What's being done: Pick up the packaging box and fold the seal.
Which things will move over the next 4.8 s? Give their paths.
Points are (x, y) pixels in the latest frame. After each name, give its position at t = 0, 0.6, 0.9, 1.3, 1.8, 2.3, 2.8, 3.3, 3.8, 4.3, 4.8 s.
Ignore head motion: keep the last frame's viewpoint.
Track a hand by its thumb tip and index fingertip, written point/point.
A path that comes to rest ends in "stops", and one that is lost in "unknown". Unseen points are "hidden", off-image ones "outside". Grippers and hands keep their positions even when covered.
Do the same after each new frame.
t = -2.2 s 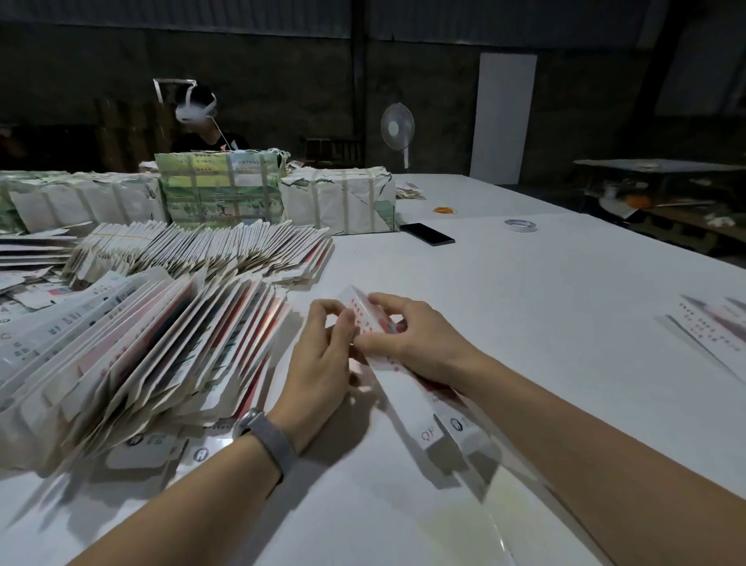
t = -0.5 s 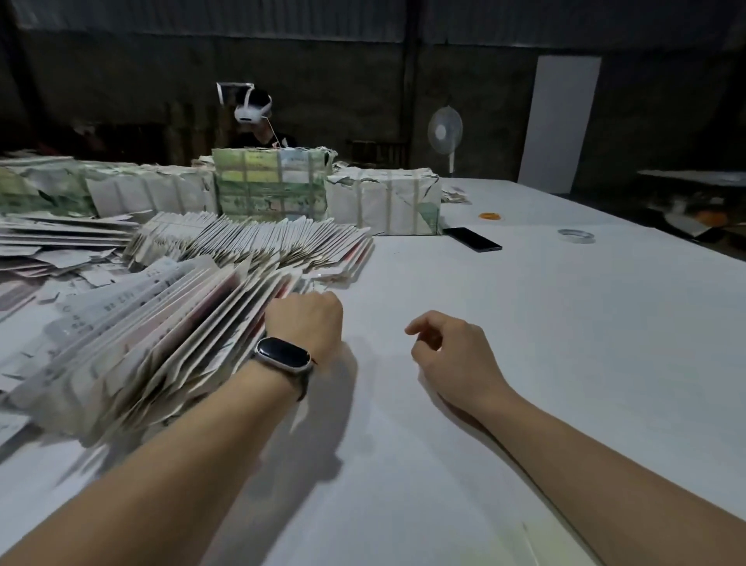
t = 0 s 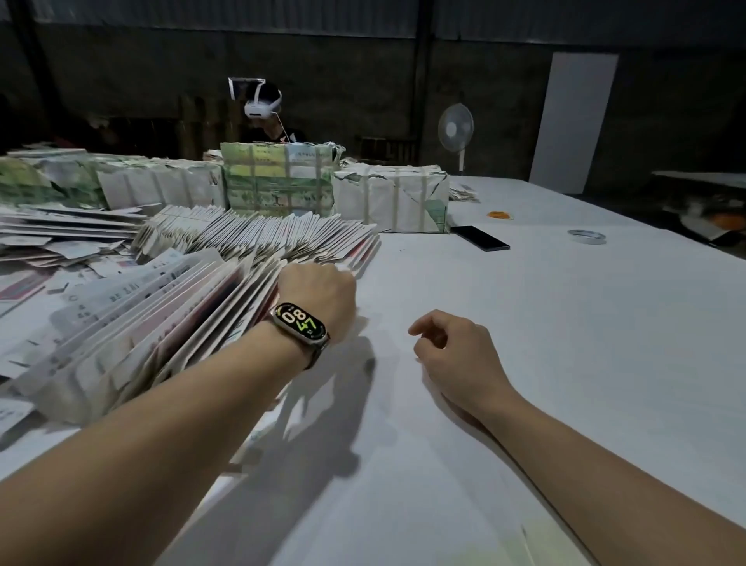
white and red toothbrush box: hidden (418, 365) (419, 371) (404, 364) (403, 370) (419, 381) (416, 378) (414, 386) (410, 394) (407, 408) (416, 409)
left hand: (341, 283)/(340, 278) (382, 301)/(382, 326) (391, 306)/(410, 297) (365, 286)/(428, 303) (381, 284)/(420, 310) (405, 309)/(392, 297) (406, 306)/(412, 289) (391, 303)/(381, 279) (393, 310)/(395, 295) (394, 322)/(403, 309) (402, 326)/(405, 301)
right hand: (424, 344)/(409, 338) (421, 315)/(424, 286) (422, 321)/(428, 280) (404, 309)/(410, 273) (394, 320)/(390, 283) (440, 303)/(401, 303) (424, 301)/(406, 287) (415, 305)/(416, 274) (407, 309)/(412, 291) (412, 309)/(417, 303) (421, 314)/(422, 293)

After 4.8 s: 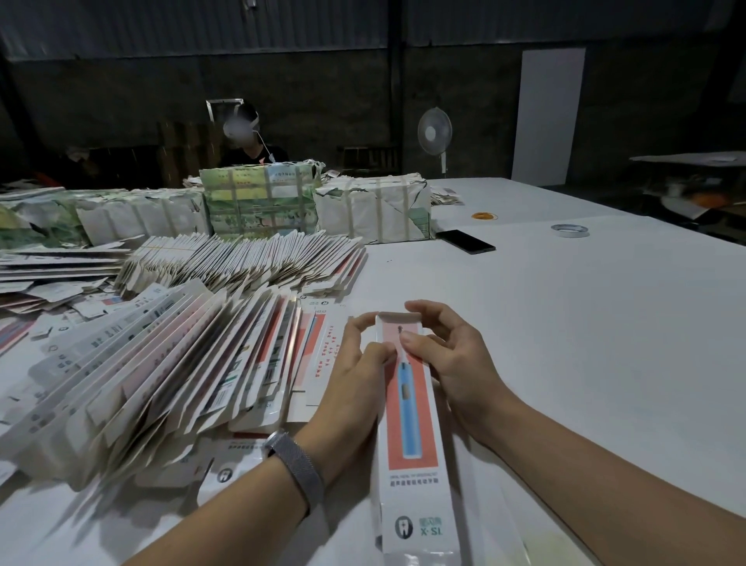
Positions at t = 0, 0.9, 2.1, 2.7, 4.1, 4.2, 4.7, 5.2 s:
white and red toothbrush box: (410, 427) (413, 443) (414, 453) (404, 451) (407, 433) (410, 425) (447, 402) (730, 427)
left hand: (390, 344)/(391, 319) (410, 348)/(407, 329) (419, 362)/(423, 313) (416, 356)/(420, 312) (390, 343)/(388, 318) (389, 339)/(385, 315) (374, 318)/(385, 294) (390, 336)/(399, 317)
right hand: (408, 330)/(407, 309) (413, 327)/(409, 330) (421, 319)/(414, 330) (426, 315)/(413, 331) (411, 321)/(415, 324) (411, 318)/(413, 319) (385, 359)/(405, 292) (649, 371)/(646, 359)

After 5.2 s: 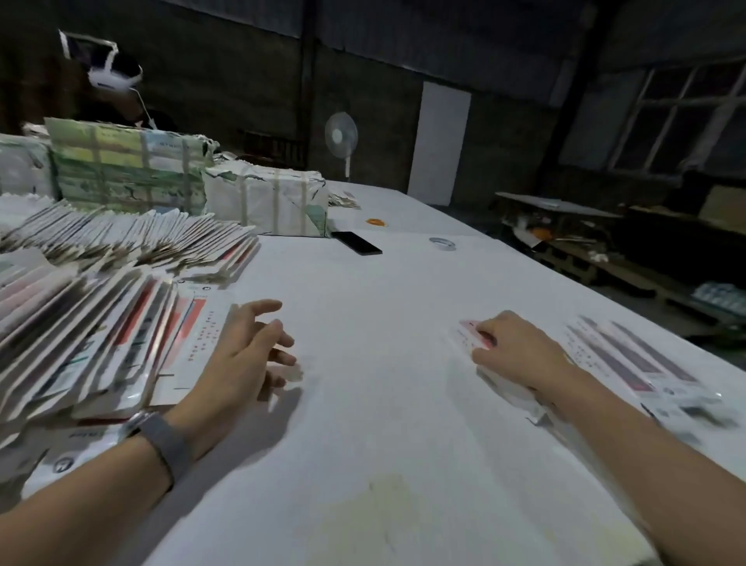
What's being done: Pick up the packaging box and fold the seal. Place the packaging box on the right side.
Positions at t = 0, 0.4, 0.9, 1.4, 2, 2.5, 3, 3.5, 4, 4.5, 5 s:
white and red toothbrush box: (508, 383) (590, 383) (576, 361) hidden hidden hidden hidden hidden hidden hidden hidden
white and red toothbrush box: (192, 348) (192, 348) (192, 348) (189, 334) (290, 329) (270, 349) (254, 350) (273, 358) (274, 381) (275, 387) (283, 402)
left hand: (272, 319)/(282, 302) (281, 328)/(302, 326) (278, 336)/(283, 326) (223, 342)/(228, 308) (265, 332)/(266, 305) (261, 305)/(282, 294) (222, 287)/(278, 299) (250, 297)/(265, 309) (243, 299)/(238, 289) (250, 304)/(253, 291) (272, 314)/(273, 302)
right hand: (476, 352)/(476, 344) (571, 343)/(558, 325) (305, 326)/(295, 318) (287, 344)/(274, 344) (307, 304)/(295, 303) (273, 318)/(266, 299) (245, 331)/(254, 299) (267, 314)/(254, 311) (270, 323)/(248, 325) (266, 324)/(264, 287) (287, 311)/(274, 315)

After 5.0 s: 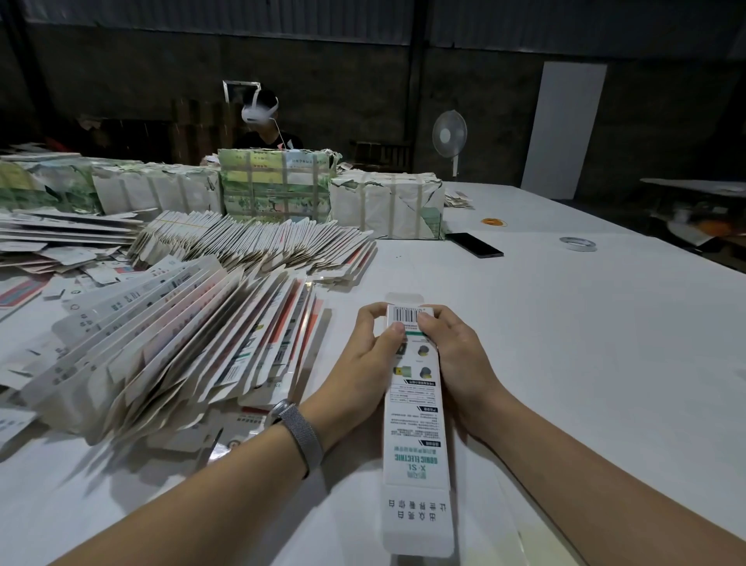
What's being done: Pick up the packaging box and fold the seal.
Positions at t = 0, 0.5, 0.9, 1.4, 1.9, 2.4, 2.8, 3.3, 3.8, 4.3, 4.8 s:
white and red toothbrush box: (415, 414) (416, 412) (415, 412) (419, 413) (423, 424) (425, 427) (415, 424) (417, 427) (411, 416) (413, 412) (415, 408)
left hand: (404, 322)/(404, 309) (403, 322)/(399, 304) (402, 323)/(402, 310) (403, 322)/(401, 312) (417, 331)/(412, 321) (423, 333)/(418, 324) (414, 335)/(427, 326) (421, 341)/(429, 309) (399, 328)/(407, 306) (398, 325)/(401, 303) (396, 323)/(394, 302)
right hand: (415, 318)/(403, 321) (418, 317)/(434, 297) (416, 319)/(418, 305) (413, 321)/(415, 311) (418, 319)/(428, 321) (417, 326)/(417, 330) (423, 322)/(421, 330) (428, 321)/(425, 325) (420, 322)/(417, 307) (414, 315)/(419, 314) (411, 311)/(410, 304)

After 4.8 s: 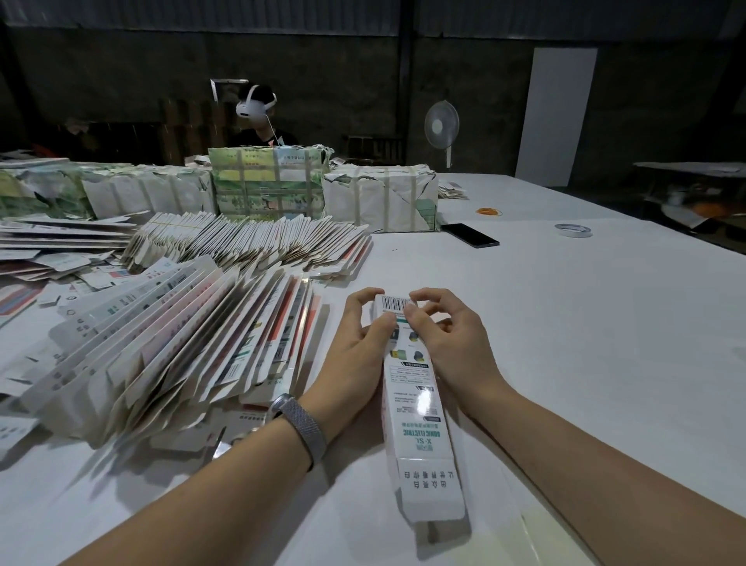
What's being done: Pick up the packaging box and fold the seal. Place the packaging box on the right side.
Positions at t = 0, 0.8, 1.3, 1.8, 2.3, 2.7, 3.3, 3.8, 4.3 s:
white and red toothbrush box: (414, 397) (656, 382) outside outside hidden hidden hidden hidden hidden
white and red toothbrush box: hidden hidden hidden hidden hidden hidden hidden (381, 279) (415, 362)
left hand: (394, 315)/(390, 294) (395, 314)/(398, 297) (398, 327)/(415, 322) (395, 334)/(406, 329) (325, 297)/(317, 288) (277, 308)/(289, 285) (298, 286)/(316, 271) (363, 252)/(365, 206) (404, 314)/(395, 292)
right hand: (408, 303)/(407, 296) (589, 346)/(591, 320) outside (408, 325)/(395, 317) (407, 342)/(393, 346) (404, 343)/(390, 347) (405, 343)/(391, 348) (413, 301)/(401, 316) (419, 299)/(407, 289)

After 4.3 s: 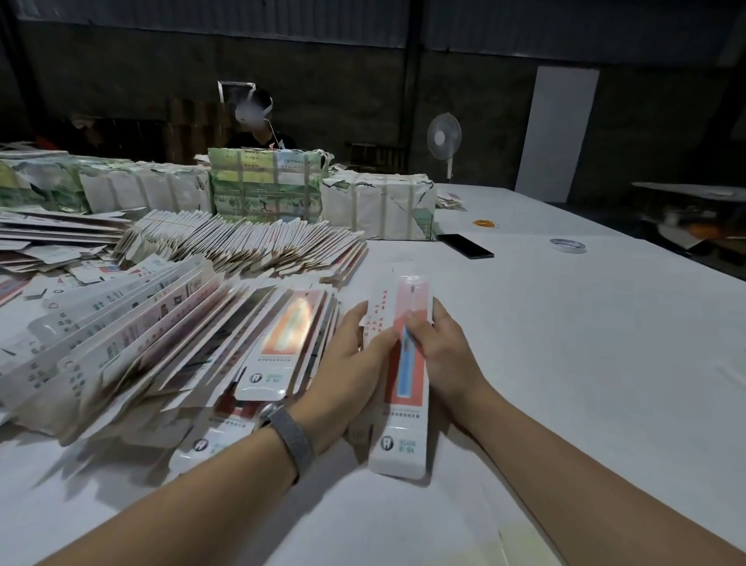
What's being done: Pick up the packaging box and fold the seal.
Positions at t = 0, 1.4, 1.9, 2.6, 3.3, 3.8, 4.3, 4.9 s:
white and red toothbrush box: (401, 371) (391, 370) (400, 387) (400, 409) (404, 419) (411, 423) (411, 422) (413, 434)
left hand: (392, 322)/(385, 300) (382, 313)/(392, 316) (381, 296)/(418, 334) (393, 322)/(390, 300) (397, 334)/(395, 320) (400, 335)/(401, 315) (404, 336)/(398, 320) (410, 342)/(407, 330)
right hand: (408, 308)/(397, 297) (396, 310)/(385, 288) (409, 319)/(419, 289) (419, 338)/(412, 297) (421, 326)/(418, 308) (424, 324)/(424, 305) (422, 326)/(410, 322) (419, 320)/(412, 323)

